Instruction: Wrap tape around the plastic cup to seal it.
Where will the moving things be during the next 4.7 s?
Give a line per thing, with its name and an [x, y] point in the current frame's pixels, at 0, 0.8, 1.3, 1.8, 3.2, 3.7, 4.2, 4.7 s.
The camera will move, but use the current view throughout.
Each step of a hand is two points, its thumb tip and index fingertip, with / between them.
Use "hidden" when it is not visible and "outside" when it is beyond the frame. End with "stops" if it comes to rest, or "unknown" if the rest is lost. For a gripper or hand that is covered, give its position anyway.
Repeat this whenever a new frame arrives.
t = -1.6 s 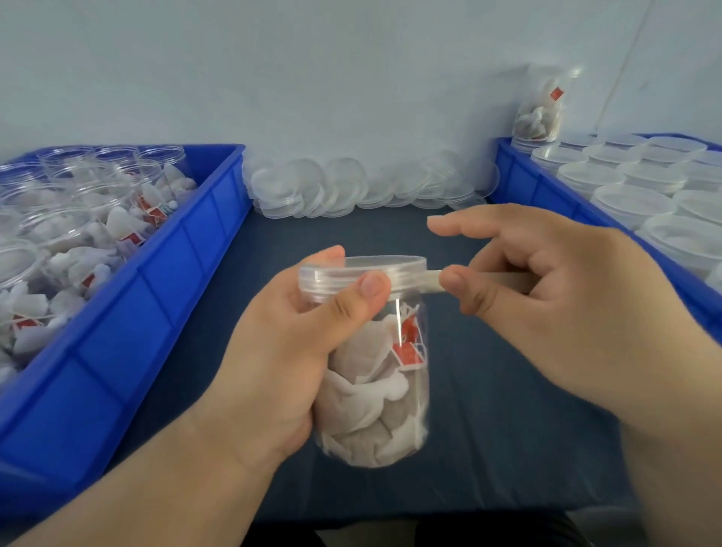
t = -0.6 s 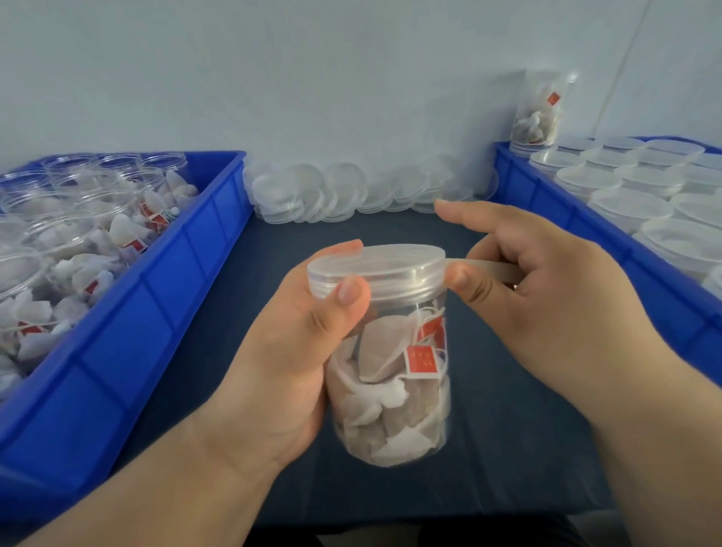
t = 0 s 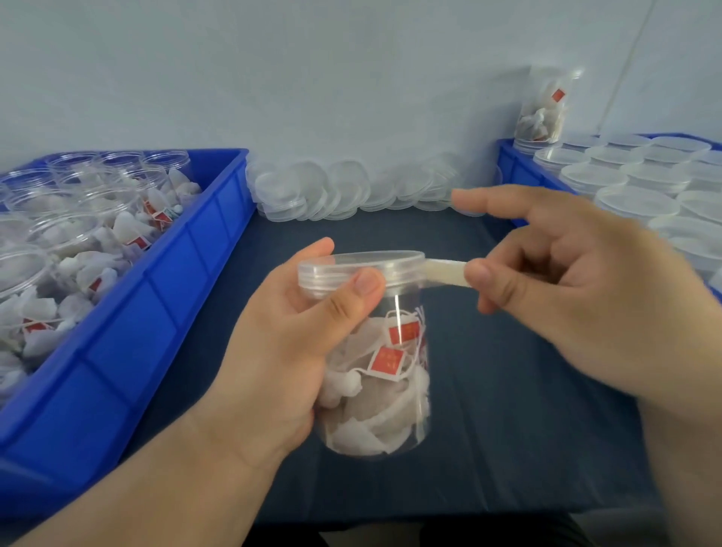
clear plastic cup of tea bags: [370, 355] [395, 373] [383, 363] [385, 373] [388, 376] [376, 360] [363, 362] [387, 378]
roll of clear tape: [474, 274] [492, 259] [478, 287] [500, 270] [500, 276] [478, 289] [478, 291] [499, 272]
left hand: [379, 285]/[339, 240] [363, 277]/[382, 256] [416, 309]/[362, 249] [374, 297]/[355, 251] [383, 305]/[365, 247] [385, 291]/[380, 249] [395, 286]/[388, 269] [378, 293]/[417, 281]
right hand: [467, 266]/[446, 188] [449, 245]/[442, 189] [426, 282]/[431, 226] [467, 270]/[460, 197] [458, 278]/[456, 207] [443, 284]/[429, 226] [464, 277]/[438, 200] [458, 261]/[446, 199]

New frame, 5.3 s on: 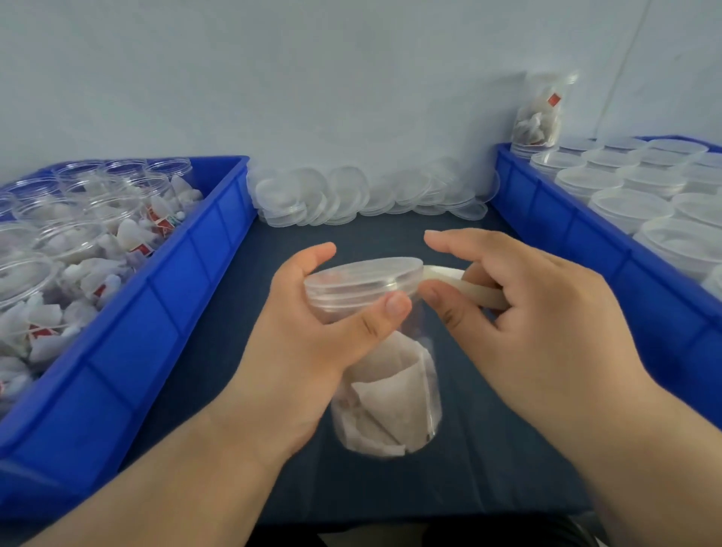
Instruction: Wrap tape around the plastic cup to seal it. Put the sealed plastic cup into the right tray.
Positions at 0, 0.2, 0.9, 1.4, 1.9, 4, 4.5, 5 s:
clear plastic cup of tea bags: [378, 359] [366, 367] [374, 364] [361, 367] [352, 363] [458, 119] [568, 113] [566, 122]
roll of clear tape: [468, 288] [467, 287] [480, 300] [461, 318] [449, 308] [444, 332] stops
left hand: [412, 320]/[346, 237] [386, 305]/[329, 227] [415, 339]/[363, 235] [417, 355]/[359, 252] [410, 344]/[349, 268] [308, 338]/[293, 271] unknown
right hand: [430, 275]/[426, 229] [455, 282]/[427, 203] [432, 300]/[433, 281] [432, 314]/[413, 305] [421, 316]/[408, 310] [442, 87]/[459, 88] [549, 86]/[622, 79] [543, 98]/[614, 92]

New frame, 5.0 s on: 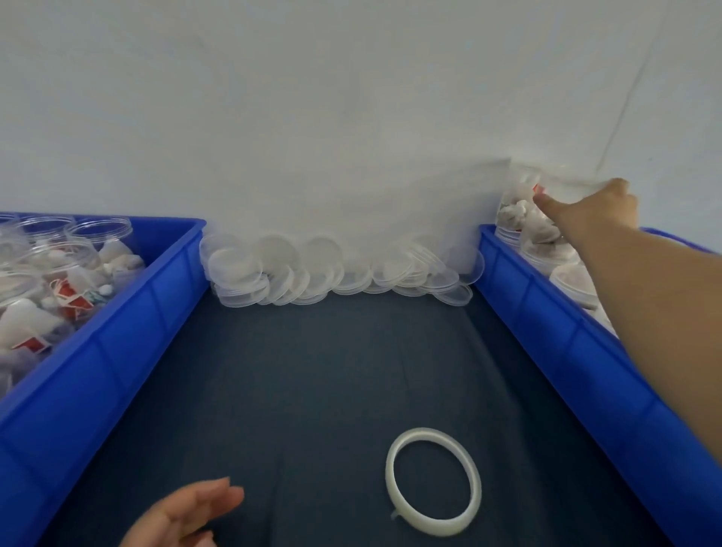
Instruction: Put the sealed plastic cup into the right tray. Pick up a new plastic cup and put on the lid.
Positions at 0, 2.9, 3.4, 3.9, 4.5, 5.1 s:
clear plastic cup of tea bags: [23, 325] [322, 459] [324, 457] [326, 455] outside outside
translucent round plastic lid: hidden hidden hidden [469, 245] [332, 475] [305, 510]
left hand: [208, 541]/[242, 527] outside/[271, 381] unknown
right hand: [535, 191]/[605, 191] [487, 230]/[492, 217] unknown

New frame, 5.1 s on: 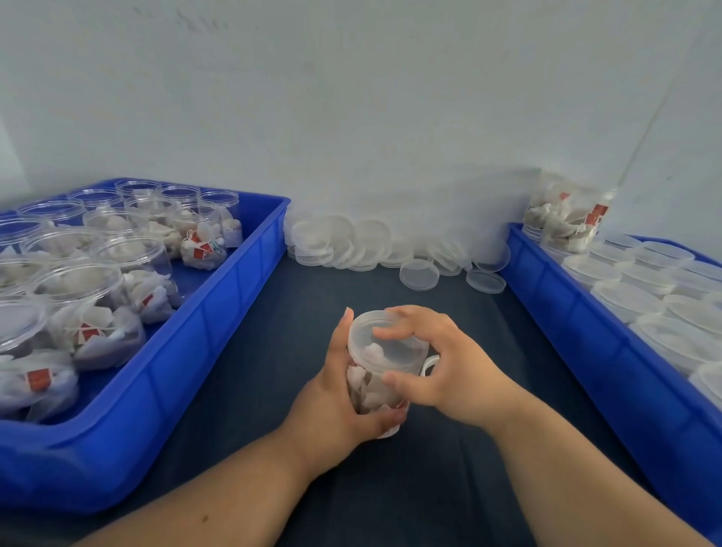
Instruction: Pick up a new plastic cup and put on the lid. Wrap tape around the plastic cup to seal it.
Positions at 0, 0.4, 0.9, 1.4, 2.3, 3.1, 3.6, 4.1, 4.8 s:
roll of clear tape: [435, 370] hidden hidden hidden hidden [465, 346] [436, 372] [481, 374] [482, 349]
clear plastic cup of tea bags: [379, 381] [378, 378] [380, 379] [379, 376] [384, 380] [376, 358] stops
translucent round plastic lid: [387, 342] [384, 339] [386, 342] [386, 339] [389, 344] [380, 328] stops
left hand: [404, 410]/[347, 309] [401, 412]/[344, 312] [401, 416]/[373, 329] [411, 420]/[354, 310] [416, 419]/[368, 319] [401, 387]/[343, 306] [395, 387]/[391, 359] [407, 393]/[398, 407] [379, 347]/[376, 321]
right hand: [379, 380]/[373, 335] [357, 382]/[368, 336] [365, 381]/[369, 340] [366, 382]/[394, 283] [355, 373]/[374, 308] [444, 360]/[451, 370] [411, 405]/[414, 403] [426, 433]/[428, 347] [465, 349]/[459, 365]

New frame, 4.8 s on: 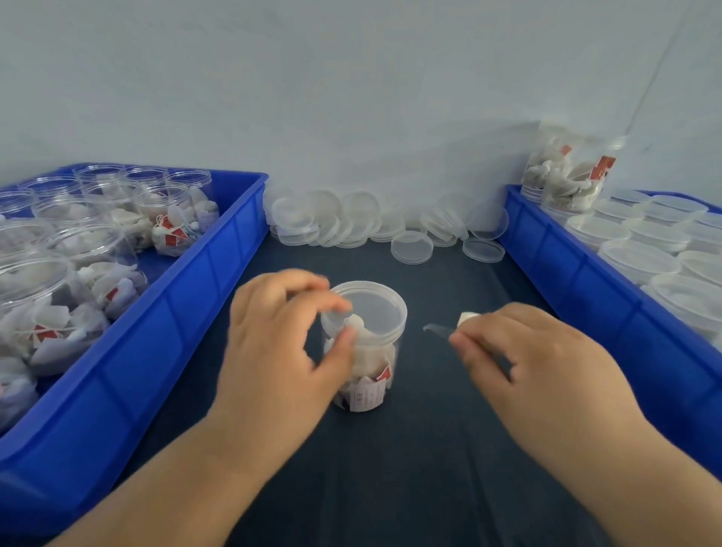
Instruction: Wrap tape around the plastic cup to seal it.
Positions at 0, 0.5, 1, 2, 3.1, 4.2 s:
roll of clear tape: [479, 329] [451, 306] [477, 322] [514, 314] [486, 327] [500, 318]
clear plastic cup of tea bags: [363, 350] [358, 361] [362, 378] [376, 417] [366, 408] [394, 442]
translucent round plastic lid: [363, 311] [355, 277] [369, 294] [371, 304] [356, 307] [385, 315]
left hand: [361, 333]/[356, 305] [361, 307]/[338, 253] [449, 398]/[361, 275] [390, 326]/[359, 297] [380, 343]/[386, 321] [369, 346]/[395, 299]
right hand: [459, 331]/[454, 348] [426, 322]/[430, 347] [417, 321]/[429, 351] [477, 303]/[485, 264] [459, 322]/[447, 274] [466, 300]/[443, 262]

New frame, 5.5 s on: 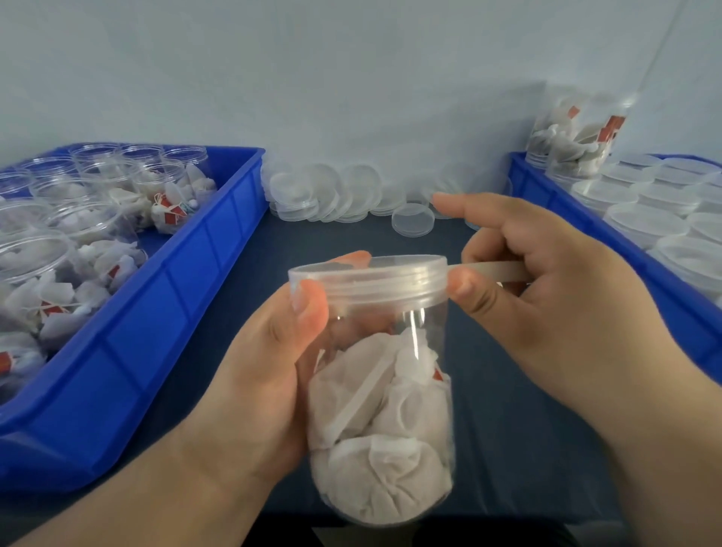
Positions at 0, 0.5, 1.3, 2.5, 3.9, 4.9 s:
roll of clear tape: [492, 272] [475, 294] [496, 279] [493, 290] [489, 290] [509, 283]
clear plastic cup of tea bags: [378, 390] [366, 367] [385, 388] [382, 404] [394, 405] [392, 406]
translucent round plastic lid: [368, 279] [362, 277] [375, 278] [375, 292] stops
left hand: [332, 290]/[380, 264] [395, 305]/[379, 246] [369, 306]/[391, 268] [350, 321]/[377, 274] [362, 319]/[394, 285] [366, 312]/[385, 292]
right hand: [444, 262]/[431, 193] [430, 288]/[425, 227] [454, 265]/[458, 198] [455, 280]/[443, 211] [453, 272]/[436, 210] [476, 282]/[460, 216]

